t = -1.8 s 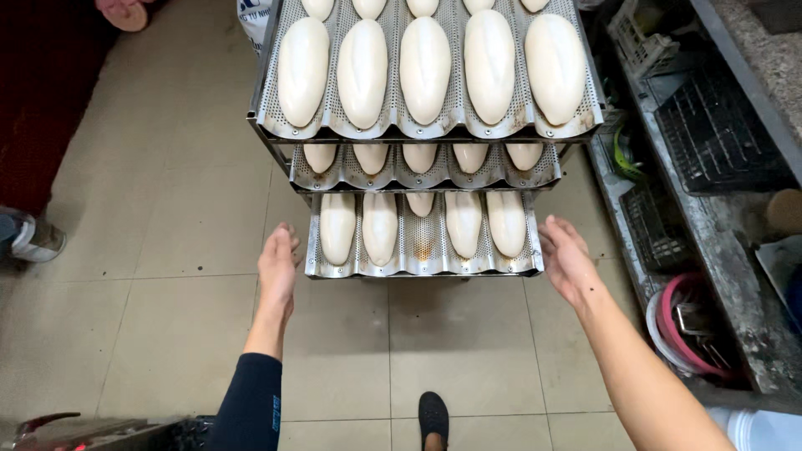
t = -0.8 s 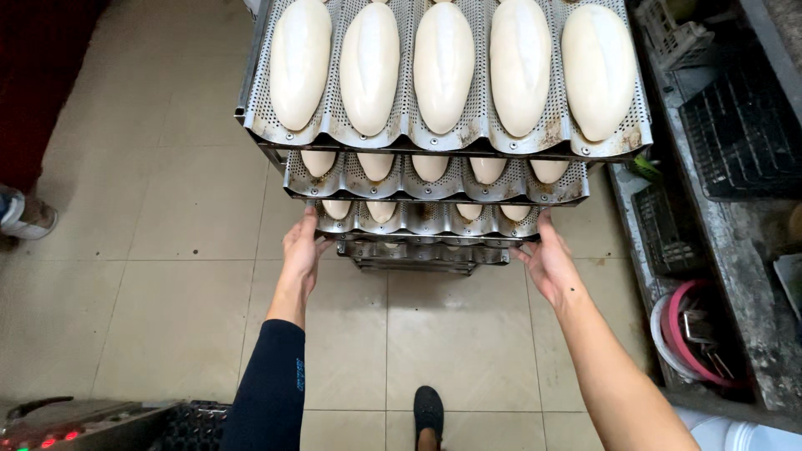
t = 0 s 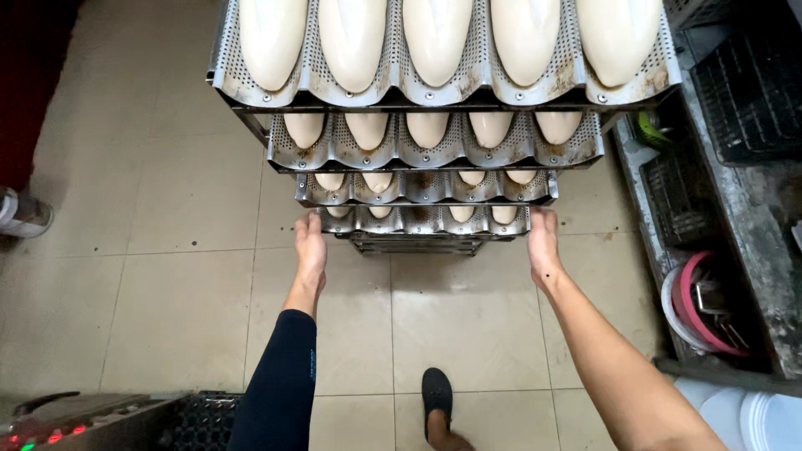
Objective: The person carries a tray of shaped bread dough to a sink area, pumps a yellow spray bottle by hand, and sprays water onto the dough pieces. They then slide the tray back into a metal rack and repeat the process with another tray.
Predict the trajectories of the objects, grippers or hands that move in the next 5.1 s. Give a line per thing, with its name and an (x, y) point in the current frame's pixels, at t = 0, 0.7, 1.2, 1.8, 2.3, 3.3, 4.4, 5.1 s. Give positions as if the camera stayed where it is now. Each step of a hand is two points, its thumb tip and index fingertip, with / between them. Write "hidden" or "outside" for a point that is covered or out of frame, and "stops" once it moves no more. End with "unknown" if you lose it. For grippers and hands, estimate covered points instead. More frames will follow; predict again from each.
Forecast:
perforated metal tray of dough: (424, 222) (438, 260) (445, 315) outside outside hidden hidden hidden
left hand: (312, 217)/(316, 219) (313, 316)/(333, 320) (299, 391)/(326, 388) outside outside unknown
right hand: (536, 212)/(531, 212) (579, 296)/(547, 304) (637, 397)/(571, 384) outside unknown

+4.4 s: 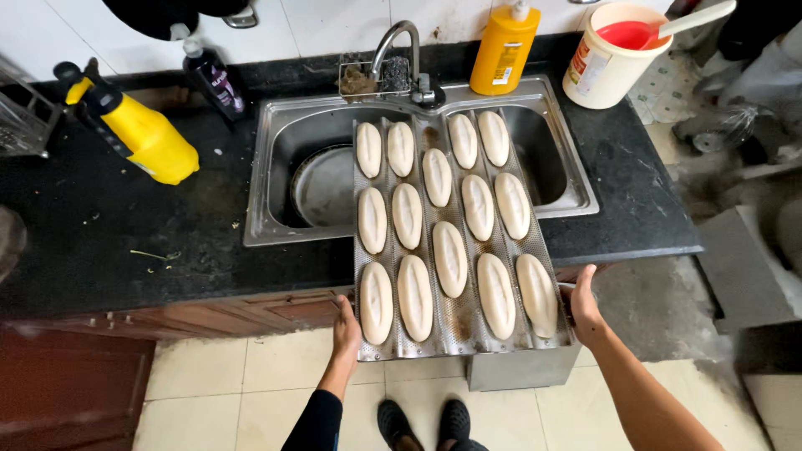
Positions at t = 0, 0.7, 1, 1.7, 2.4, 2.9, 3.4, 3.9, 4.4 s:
perforated metal tray of dough: (446, 232) (459, 218) stops
yellow pump spray bottle: (144, 135) (144, 135) (144, 135) (161, 136) (251, 168) (550, 184) (489, 158) (579, 210) (516, 280)
left hand: (342, 299)/(356, 303) (258, 280)/(264, 285) (69, 254)/(63, 249) outside (109, 154)/(125, 171) (296, 160)/(304, 163) (311, 176)/(315, 165) (324, 201)/(331, 189) (307, 246)/(317, 233)
right hand: (590, 268)/(544, 288) (504, 166)/(482, 183) (204, 142)/(217, 146) (45, 106)/(70, 125) (102, 31)/(104, 107) (486, 38)/(484, 112) (470, 38)/(465, 86) (537, 88)/(523, 135) (510, 175)/(488, 224)

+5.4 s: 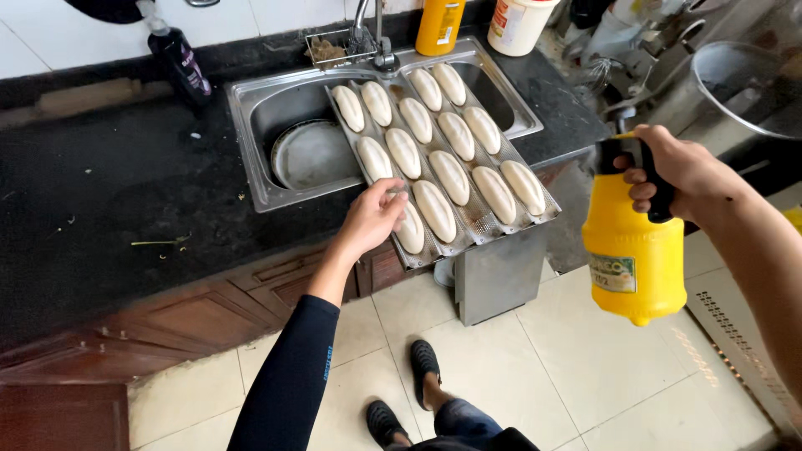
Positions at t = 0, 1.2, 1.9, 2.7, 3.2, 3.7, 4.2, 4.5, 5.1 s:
perforated metal tray of dough: (436, 159) (436, 159) (436, 159) (436, 159) (436, 159) (436, 159) (421, 176) (423, 176) (504, 212)
yellow pump spray bottle: (633, 238) (492, 64) (198, 103) (90, 116) (140, 128) stops
left hand: (405, 195)/(405, 185) (324, 114)/(318, 105) (97, 130)/(99, 125) (65, 140)/(73, 136) (297, 111)/(302, 113) (363, 176)/(358, 182) (362, 227)/(363, 238) (351, 228)/(349, 238) (394, 216)/(394, 231)
right hand: (635, 129)/(619, 163) outside/(474, 3) (159, 39)/(170, 55) (55, 90)/(86, 98) (387, 18)/(379, 39) (549, 138)/(536, 153) (534, 154)/(505, 179) (545, 156)/(512, 185) (654, 267)/(594, 277)

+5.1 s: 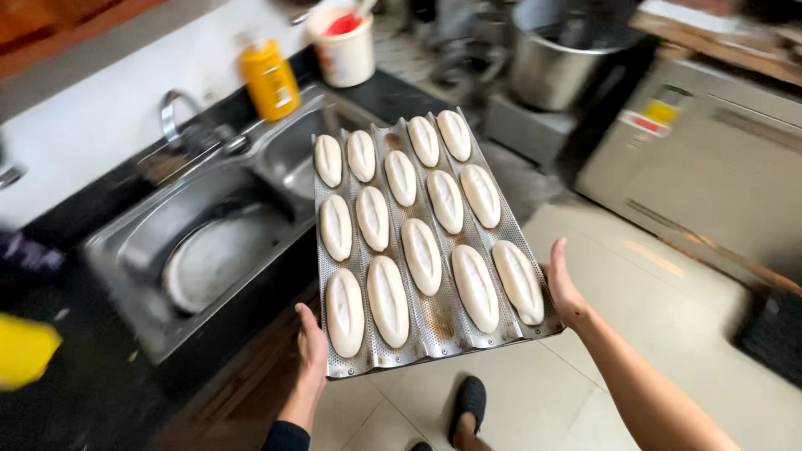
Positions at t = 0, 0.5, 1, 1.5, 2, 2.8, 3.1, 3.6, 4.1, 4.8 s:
perforated metal tray of dough: (416, 236) (666, 291) outside outside outside outside outside outside outside hidden
left hand: (299, 307)/(314, 313) (490, 262)/(511, 285) (720, 312)/(711, 350) outside outside outside outside outside outside outside
right hand: (560, 241)/(519, 266) outside/(775, 430) outside outside outside outside outside outside outside outside

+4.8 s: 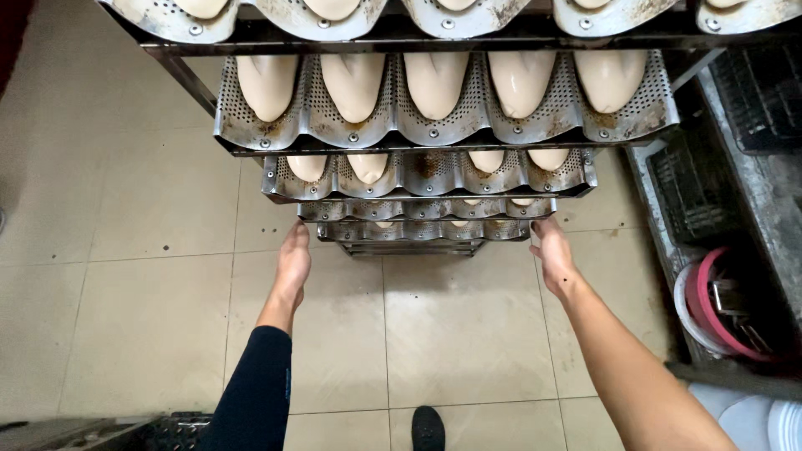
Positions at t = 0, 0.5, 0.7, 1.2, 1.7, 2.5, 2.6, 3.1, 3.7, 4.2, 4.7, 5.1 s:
perforated metal tray of dough: (424, 231) (423, 242) (426, 275) (446, 345) (499, 419) outside outside outside hidden hidden hidden hidden
left hand: (302, 226)/(300, 220) (294, 252)/(304, 260) (287, 306)/(309, 318) outside/(333, 449) outside outside outside outside unknown
right hand: (545, 214)/(540, 205) (556, 230)/(543, 235) (566, 273)/(548, 285) (619, 383)/(585, 387) outside outside outside unknown

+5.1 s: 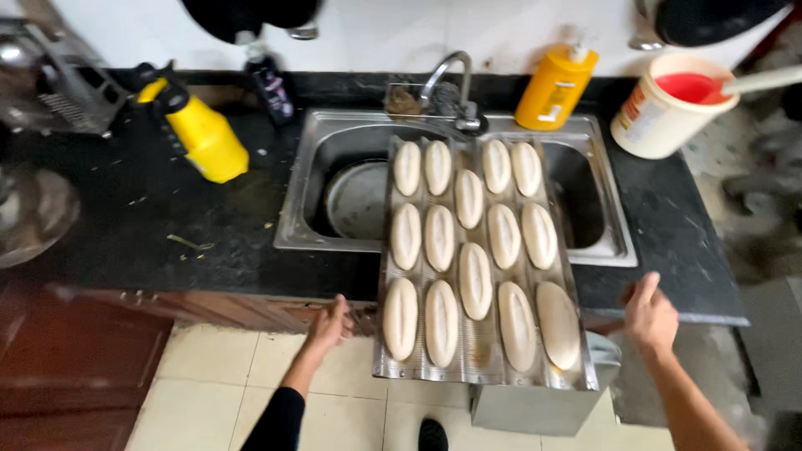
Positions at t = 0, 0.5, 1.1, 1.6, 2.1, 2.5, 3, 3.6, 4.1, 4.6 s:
yellow pump spray bottle: (203, 133) (203, 133) (198, 125) (205, 152) (481, 195) (603, 184) (543, 182) (564, 256) (645, 371) (553, 445)
left hand: (340, 296)/(347, 307) (114, 214)/(124, 238) (57, 193)/(76, 201) (124, 134)/(140, 144) (314, 127)/(324, 138) (366, 137)/(370, 147) (385, 157)/(389, 163) (382, 202)/(389, 210) (333, 265)/(344, 272) (321, 303)/(331, 311)
right hand: (645, 272)/(622, 298) (269, 141)/(277, 138) (140, 100)/(156, 115) (174, 51)/(158, 89) (465, 45)/(451, 120) (586, 60)/(580, 109) (585, 55)/(568, 105) (581, 140)/(565, 190) (641, 240)/(614, 284) (601, 349)/(568, 397)

